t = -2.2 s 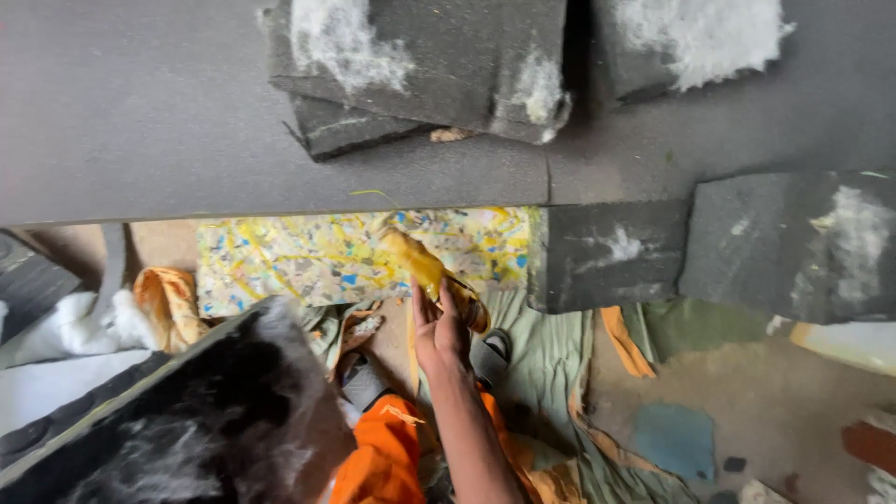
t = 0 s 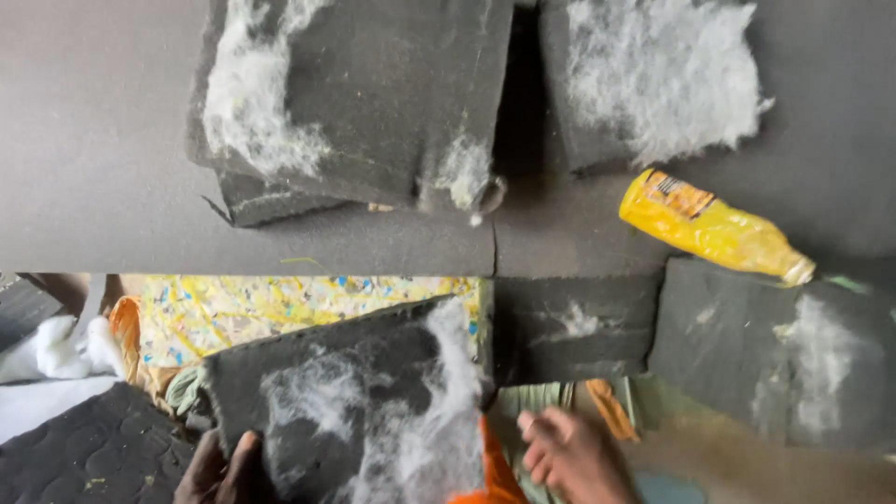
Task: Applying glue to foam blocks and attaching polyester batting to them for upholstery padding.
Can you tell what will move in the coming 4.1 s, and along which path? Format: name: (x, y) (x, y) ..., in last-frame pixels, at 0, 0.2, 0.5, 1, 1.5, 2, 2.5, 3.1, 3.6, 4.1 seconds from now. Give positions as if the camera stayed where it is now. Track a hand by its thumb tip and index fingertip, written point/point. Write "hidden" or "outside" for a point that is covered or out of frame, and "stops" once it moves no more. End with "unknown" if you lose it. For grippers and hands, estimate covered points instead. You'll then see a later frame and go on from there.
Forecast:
dark foam block with wispy white fibers: hidden (364, 401) (376, 385) (388, 362) (398, 351) (403, 343) (402, 343) (398, 334) (390, 341) (413, 342)
right hand: (535, 415)/(531, 436) (466, 471)/(458, 499) (457, 446)/(437, 469) (458, 438)/(449, 434) (460, 421)/(457, 421) (452, 397)/(455, 423) (457, 378)/(445, 411) (461, 366)/(460, 383) (455, 377)/(444, 387) (467, 397)/(464, 394)

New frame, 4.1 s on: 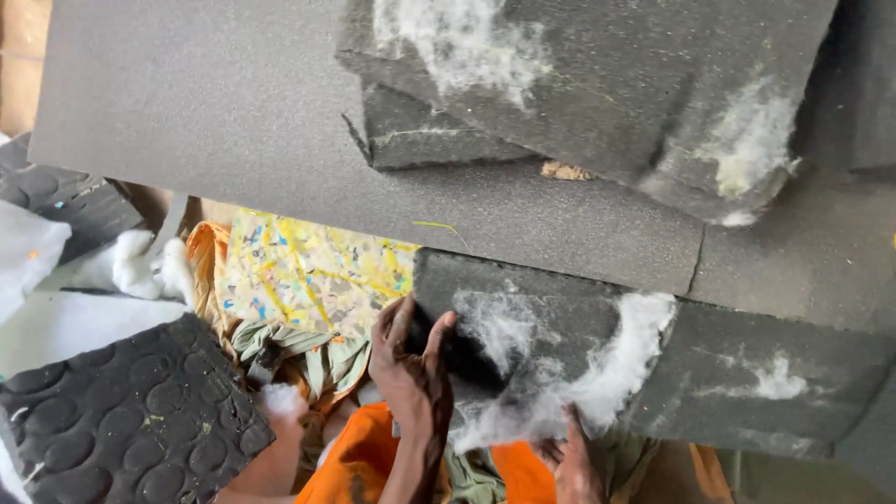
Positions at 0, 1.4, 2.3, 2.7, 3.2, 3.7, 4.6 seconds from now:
dark foam block with wispy white fibers: (539, 350) (585, 347) (512, 333) (591, 334) (597, 340) (620, 343) (612, 337)
left hand: (453, 315)/(416, 291) (654, 238)/(614, 236) (665, 220)/(630, 244) (582, 254)/(616, 248) (606, 240)/(644, 224) (620, 271)/(635, 220) (696, 305)/(695, 258)
right hand: (573, 418)/(564, 409) (663, 296)/(622, 341) (604, 383)/(577, 374) (688, 365)/(637, 343) (636, 286)/(609, 300) (679, 288)/(644, 306) (682, 340)/(641, 366)

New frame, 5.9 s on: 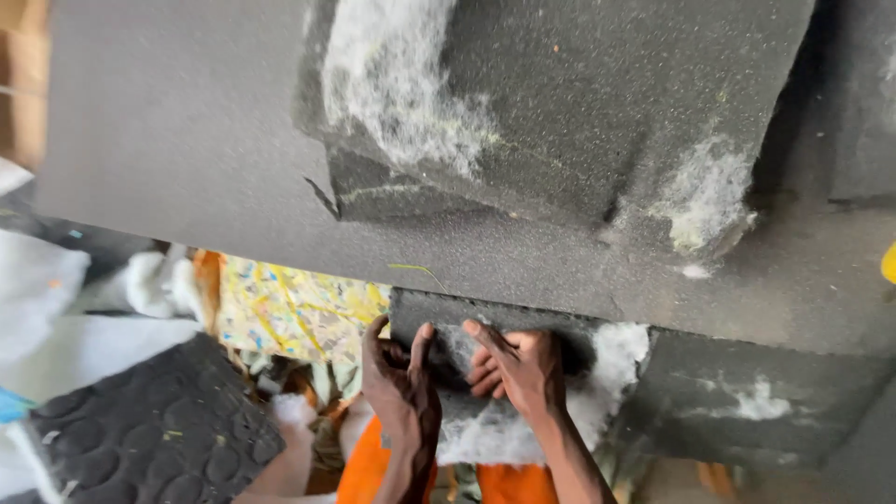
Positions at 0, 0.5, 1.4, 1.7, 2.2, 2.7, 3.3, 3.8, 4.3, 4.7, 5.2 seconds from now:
left hand: (432, 333)/(392, 325) (414, 332)/(395, 332) (379, 294)/(345, 294) (344, 273)/(350, 271) (303, 250)/(348, 281) (328, 252)/(365, 281) (398, 252)/(364, 270) (389, 251)/(362, 270) (327, 233)/(356, 265) (369, 254)/(375, 272) (411, 268)/(413, 283)
right hand: (476, 334)/(483, 371) (460, 344)/(473, 360) (443, 304)/(453, 309) (447, 302)/(461, 306) (446, 294)/(464, 301) (502, 312)/(519, 320) (472, 338)/(495, 363) (543, 299)/(560, 312) (537, 303)/(544, 301) stops

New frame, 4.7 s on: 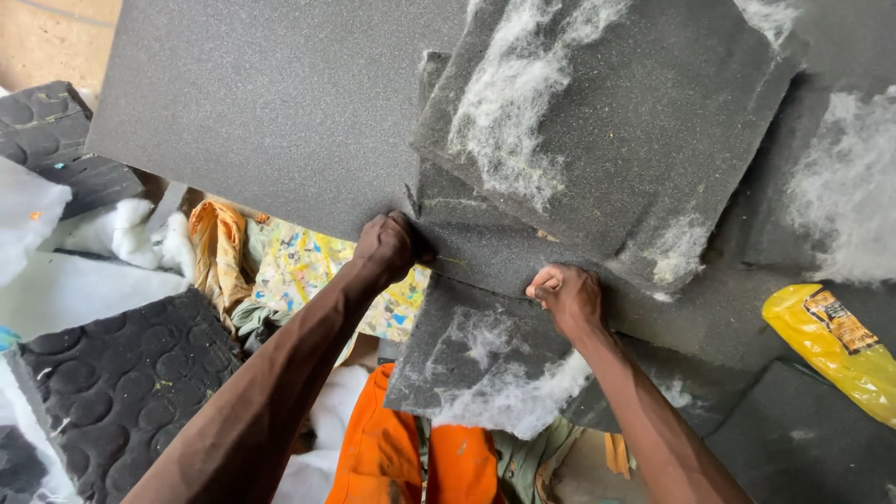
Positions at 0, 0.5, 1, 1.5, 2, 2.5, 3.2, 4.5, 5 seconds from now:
left hand: (396, 229)/(400, 245) (432, 247)/(430, 259) (412, 236)/(405, 255) (430, 229)/(418, 240) (525, 335)/(519, 314) (634, 314)/(623, 308) (652, 291)/(652, 296) (682, 284)/(677, 290) (668, 299)/(676, 290)
right hand: (531, 295)/(533, 291) (535, 295)/(535, 292) (529, 293)/(535, 296) (583, 306)/(597, 310) (642, 453)/(634, 440) (646, 356)/(636, 360) (645, 343)/(632, 352) (680, 384)/(674, 386) (670, 395)/(663, 393)

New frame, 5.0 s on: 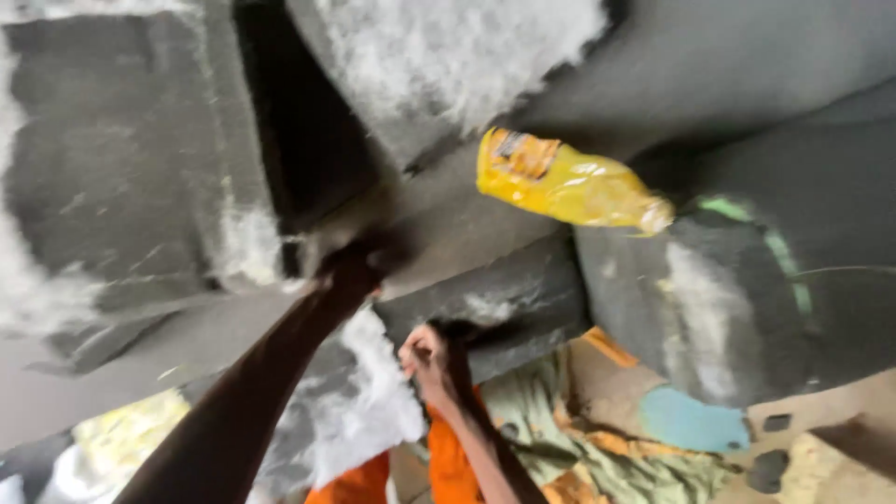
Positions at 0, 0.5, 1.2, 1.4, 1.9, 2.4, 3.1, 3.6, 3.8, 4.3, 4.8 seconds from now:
large dark foam block with white fiber edging: (126, 161) (126, 161) (126, 161) (126, 161) (60, 246) (34, 178) stops
left hand: (370, 264)/(384, 244) (369, 303)/(357, 273) outside outside outside outside outside outside outside outside outside
right hand: (409, 352)/(408, 354) (447, 300)/(446, 284) (222, 313)/(246, 301) (199, 279)/(222, 276) (90, 377)/(94, 336) (278, 325)/(300, 309) outside outside outside outside outside

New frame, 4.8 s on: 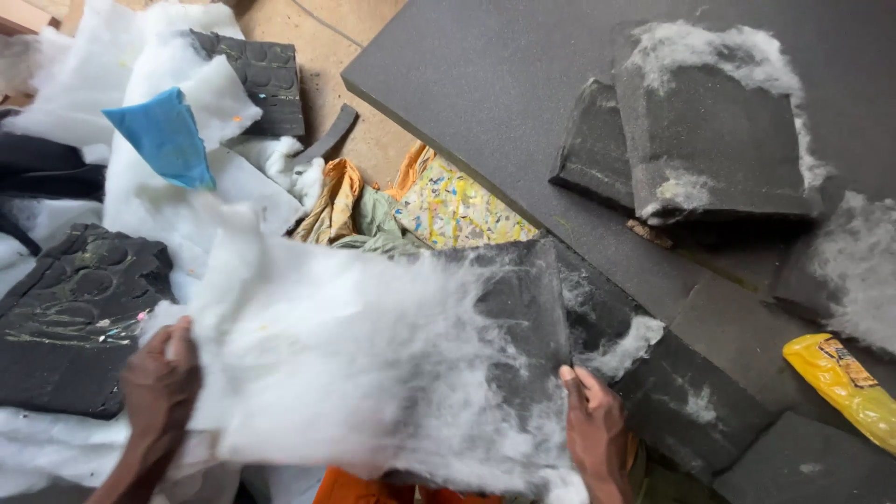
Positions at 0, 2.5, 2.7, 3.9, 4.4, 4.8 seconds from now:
yellow plastic glue bottle: (847, 389) (847, 389) (847, 389) (847, 389) outside outside
dark foam block with embossed circles: (490, 357) (486, 354) (535, 353) hidden hidden (542, 396)
left hand: (183, 330)/(190, 337) (345, 396)/(337, 344) (450, 398)/(438, 398) unknown
right hand: (564, 377)/(572, 372) (563, 433)/(574, 410) (616, 446)/(625, 423) outside outside outside

